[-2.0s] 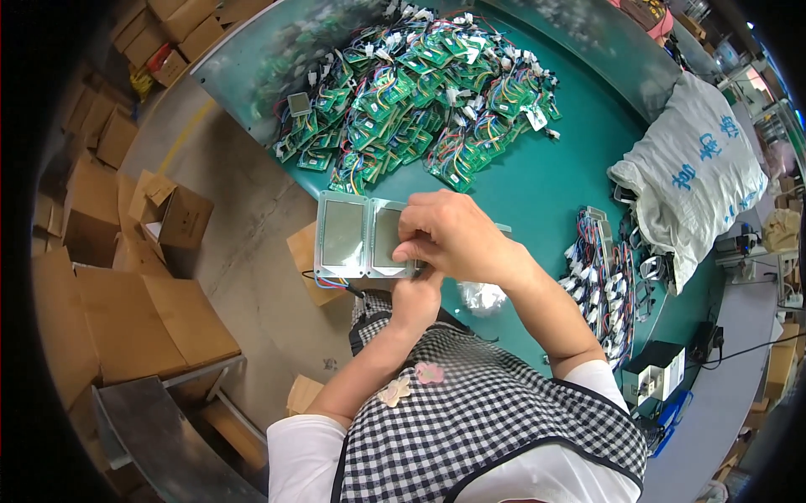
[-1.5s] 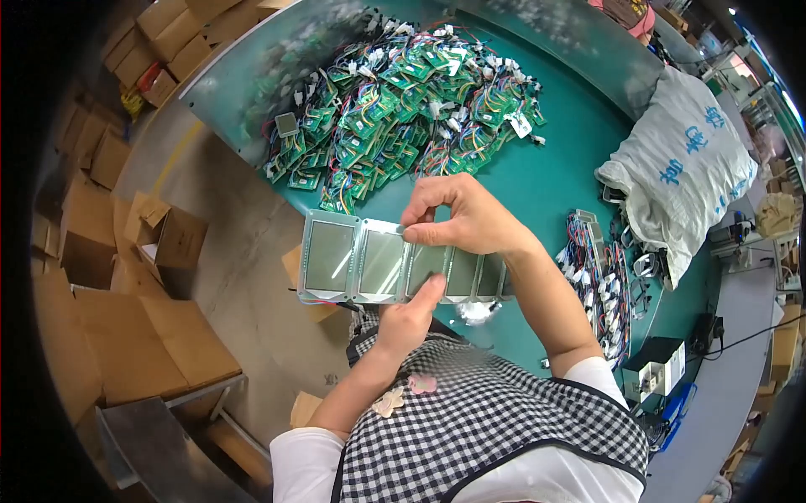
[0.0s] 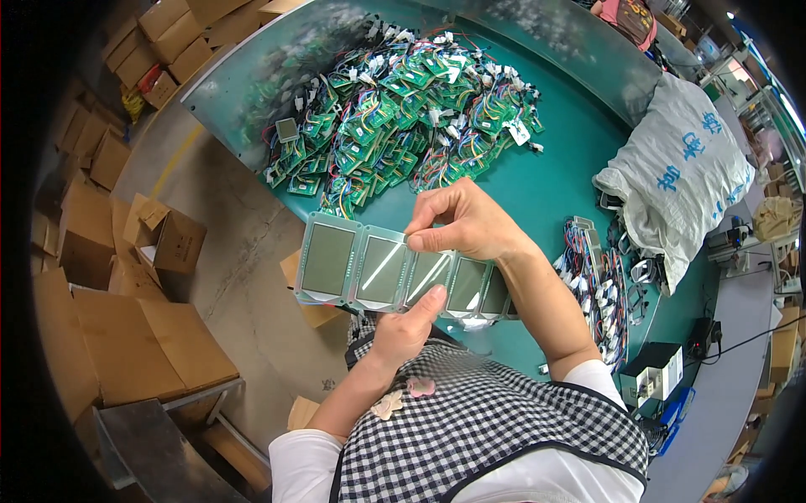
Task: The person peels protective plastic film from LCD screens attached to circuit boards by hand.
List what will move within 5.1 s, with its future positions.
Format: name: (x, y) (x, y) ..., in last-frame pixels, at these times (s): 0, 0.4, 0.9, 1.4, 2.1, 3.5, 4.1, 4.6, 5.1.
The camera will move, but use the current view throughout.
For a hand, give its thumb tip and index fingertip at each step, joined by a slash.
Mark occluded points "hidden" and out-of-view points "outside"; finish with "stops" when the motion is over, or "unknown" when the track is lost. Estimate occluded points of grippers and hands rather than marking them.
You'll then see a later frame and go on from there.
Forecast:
green circuit board strip with LCD screens and wires: (416, 274) (416, 277) (418, 272) (378, 243) (409, 261) (412, 265) (416, 265) stops
clear protective film piece: hidden hidden (395, 263) (462, 280) hidden hidden hidden hidden hidden
left hand: (436, 291)/(444, 286) (435, 293)/(442, 284) (444, 291)/(441, 269) (384, 248)/(373, 219) (438, 266)/(425, 233) (442, 272)/(428, 249) (439, 274)/(435, 262) (445, 278)/(444, 271) (445, 277)/(444, 266)
right hand: (412, 249)/(410, 241) (410, 250)/(411, 243) (392, 272)/(427, 238) (472, 295)/(477, 291) (367, 274)/(360, 233) (372, 287)/(386, 267) (385, 236)/(383, 226) stops

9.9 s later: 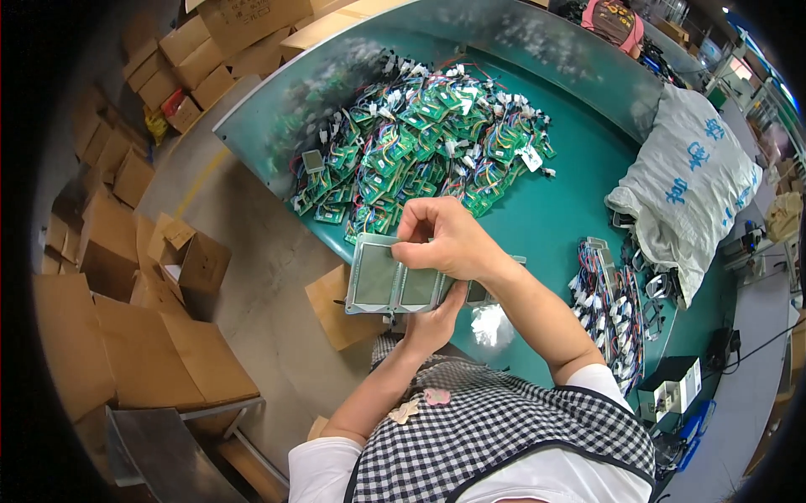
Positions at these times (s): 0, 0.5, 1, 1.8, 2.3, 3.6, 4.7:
green circuit board strip with LCD screens and wires: (436, 279) (441, 241) (465, 218) (450, 270) (449, 273) (411, 246) (468, 219)
left hand: (462, 286)/(458, 276) (443, 238)/(442, 227) (454, 239)/(465, 204) (407, 289)/(405, 276) (402, 297)/(404, 281) (398, 263)/(385, 251) (450, 231)/(442, 216)
right hand: (395, 257)/(412, 248) (409, 292)/(433, 282) (538, 297)/(531, 300) (533, 245)/(538, 236) (494, 256)/(486, 239) (494, 238)/(501, 214) (478, 229)/(477, 205)

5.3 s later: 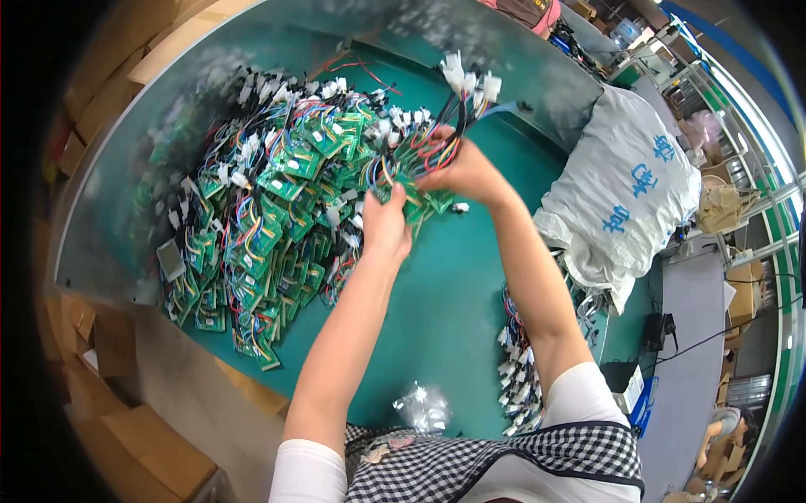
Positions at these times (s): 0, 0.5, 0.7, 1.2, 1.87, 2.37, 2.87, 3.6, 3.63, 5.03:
green circuit board strip with LCD screens and wires: hidden hidden hidden (564, 335) (565, 368) (409, 422) (399, 431) (395, 431) (395, 430) (370, 436)
left hand: (398, 188)/(395, 176) (399, 196)/(386, 190) (391, 220)/(371, 207) (387, 367)/(385, 358) (498, 411)/(491, 376) (437, 443)/(435, 423) (422, 445)/(419, 422) (425, 443)/(423, 427) (422, 442)/(421, 429) (362, 450)/(365, 414)
right hand: (419, 190)/(420, 151) (411, 173)/(428, 135) (495, 182)/(498, 161) (563, 341)/(577, 336) (549, 396)/(588, 358) (432, 436)/(445, 400) (420, 446)/(436, 429) (414, 448)/(425, 438) (414, 448)/(425, 439) (410, 460)/(429, 437)

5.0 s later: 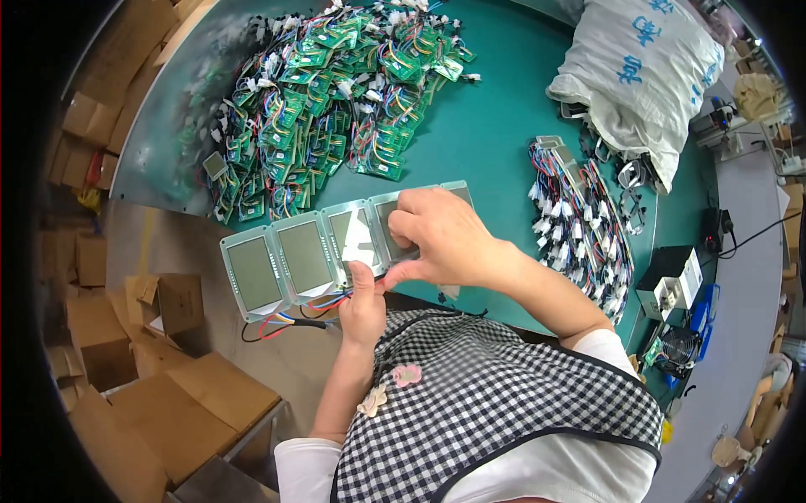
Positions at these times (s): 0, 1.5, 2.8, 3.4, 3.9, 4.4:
green circuit board strip with LCD screens and wires: (356, 243) (349, 246) (341, 247) (336, 241) (340, 247) (339, 254)
left hand: (348, 261)/(363, 234) (333, 272)/(345, 251) (316, 270)/(323, 241) (310, 268)/(319, 237) (310, 272)/(321, 240) (297, 276)/(302, 242)
right hand: (397, 274)/(415, 240) (418, 256)/(433, 241) (416, 245)/(424, 220) (421, 255)/(432, 227) (426, 266)/(442, 244) (441, 231)/(433, 222)

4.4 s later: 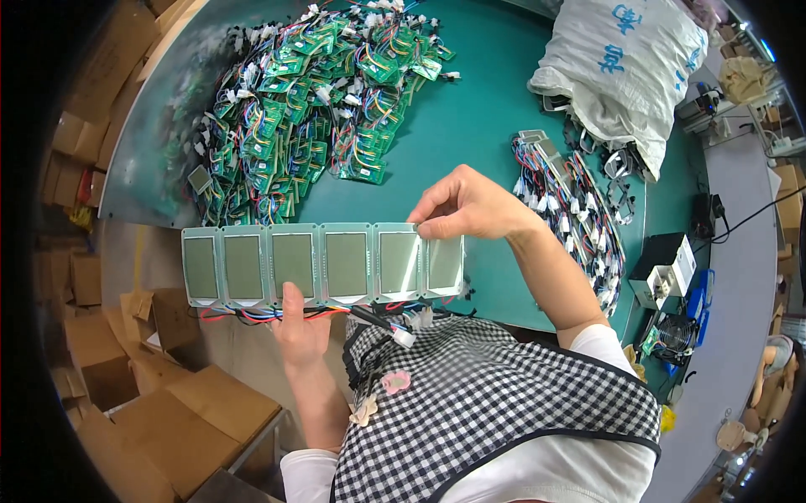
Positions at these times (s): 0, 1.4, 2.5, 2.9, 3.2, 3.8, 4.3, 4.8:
green circuit board strip with LCD screens and wires: (321, 263) (323, 277) (288, 263) (284, 264) (285, 260) (345, 261) (360, 251) (350, 254)
clear protective film piece: hidden hidden (401, 225) (413, 201) (440, 255) hidden hidden hidden
left hand: (282, 288)/(285, 253) (298, 307)/(291, 264) (256, 297)/(253, 262) (261, 300)/(257, 264) (275, 290)/(270, 267) (387, 280)/(371, 254) (391, 283)/(388, 273) (391, 288)/(378, 265)
right hand: (421, 234)/(413, 226) (399, 254)/(416, 223) (399, 274)/(421, 237) (436, 193)/(446, 189) (452, 261)/(449, 254) (307, 316)/(322, 275) (317, 268)/(298, 225) (334, 305)/(336, 267)

